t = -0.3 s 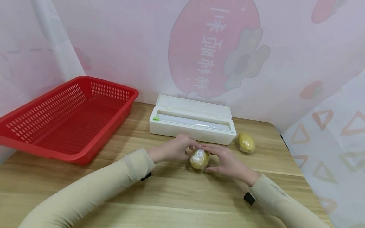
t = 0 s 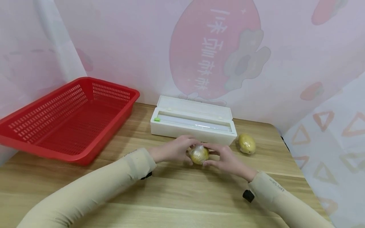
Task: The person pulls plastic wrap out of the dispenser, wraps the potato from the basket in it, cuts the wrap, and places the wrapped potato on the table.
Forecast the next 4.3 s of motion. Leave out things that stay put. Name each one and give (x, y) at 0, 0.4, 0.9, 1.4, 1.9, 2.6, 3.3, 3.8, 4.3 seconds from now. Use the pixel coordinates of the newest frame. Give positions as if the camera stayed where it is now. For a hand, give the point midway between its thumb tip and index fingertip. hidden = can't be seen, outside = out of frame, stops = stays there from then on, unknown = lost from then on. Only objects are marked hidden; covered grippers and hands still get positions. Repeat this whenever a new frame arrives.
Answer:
yellow potato in plastic wrap: (199, 155) (200, 155) (200, 162) (200, 163) (201, 164) (201, 164) (201, 165) (211, 165) hidden
left hand: (191, 154) (192, 148) (193, 153) (194, 165) (192, 168) (192, 168) (188, 160) (186, 159) unknown
right hand: (195, 154) (197, 151) (197, 152) (196, 160) (194, 167) (195, 170) (194, 162) (204, 163) unknown

